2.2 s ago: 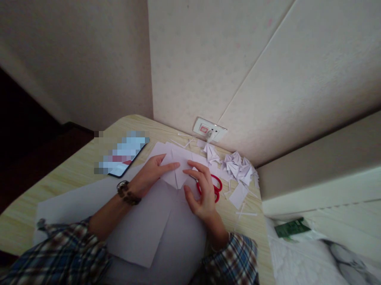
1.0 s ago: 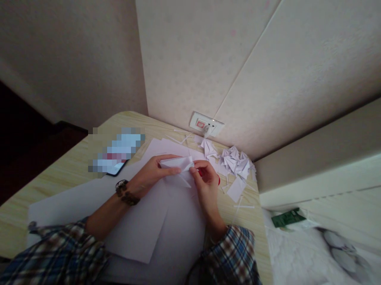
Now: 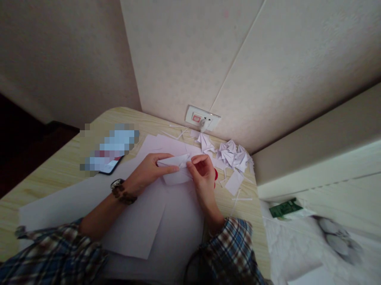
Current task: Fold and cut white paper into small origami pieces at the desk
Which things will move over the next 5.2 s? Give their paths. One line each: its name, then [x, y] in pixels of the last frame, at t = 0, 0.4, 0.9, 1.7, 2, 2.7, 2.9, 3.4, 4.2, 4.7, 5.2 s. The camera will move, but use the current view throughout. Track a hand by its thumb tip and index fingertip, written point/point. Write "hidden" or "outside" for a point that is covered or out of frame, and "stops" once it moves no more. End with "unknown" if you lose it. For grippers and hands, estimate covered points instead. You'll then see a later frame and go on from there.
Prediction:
partly folded white origami paper: [177, 169] [176, 169] [175, 173] [172, 165] [173, 165] [171, 164] [175, 159] [176, 158] [177, 165] stops
left hand: [184, 169]/[182, 164] [184, 170]/[181, 164] [181, 170]/[179, 167] [178, 168]/[173, 147] [179, 167]/[172, 142] [177, 168]/[173, 142] [174, 166]/[172, 140] [181, 160]/[177, 149] [178, 161]/[180, 158] stops
right hand: [189, 161]/[194, 164] [187, 161]/[194, 161] [184, 162]/[186, 165] [183, 164]/[186, 166] [178, 168]/[186, 173] [180, 166]/[185, 170] [184, 163]/[188, 169] [181, 165]/[185, 172] [189, 165]/[187, 164] [190, 168]/[180, 165] [186, 171]/[174, 170]

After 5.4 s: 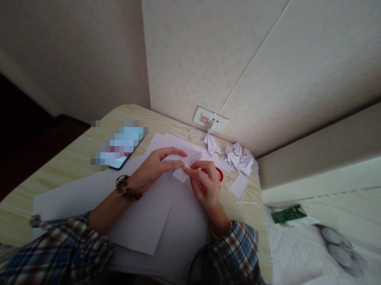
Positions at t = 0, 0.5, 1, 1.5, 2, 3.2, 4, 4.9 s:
left hand: [188, 162]/[188, 156] [186, 159]/[184, 153] [186, 162]/[185, 154] [188, 167]/[187, 155] [188, 167]/[187, 156] [190, 165]/[187, 159] [185, 156]/[183, 150] [187, 162]/[180, 141]
right hand: [192, 172]/[181, 171] [193, 165]/[195, 167] [189, 166]/[194, 177] [191, 165]/[197, 176] [191, 166]/[197, 178] [189, 166]/[189, 176] [185, 168]/[187, 181] [188, 167]/[184, 169]

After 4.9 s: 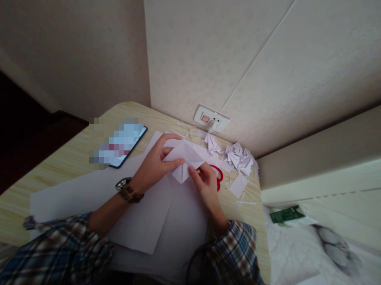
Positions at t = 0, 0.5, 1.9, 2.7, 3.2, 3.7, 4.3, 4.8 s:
partly folded white origami paper: [183, 160] [184, 157] [180, 158] [184, 167] stops
left hand: [187, 161]/[181, 140] [189, 160]/[180, 137] [182, 158]/[177, 147] [190, 167]/[184, 163] [189, 170]/[185, 166] [192, 170]/[184, 165] [191, 171]/[184, 165] [190, 169]/[184, 161]
right hand: [189, 166]/[185, 168] [184, 168]/[182, 165] [190, 168]/[187, 159] [198, 162]/[198, 165] [199, 161]/[200, 164] [198, 162]/[204, 160] [197, 161]/[197, 167] [192, 163]/[193, 168]

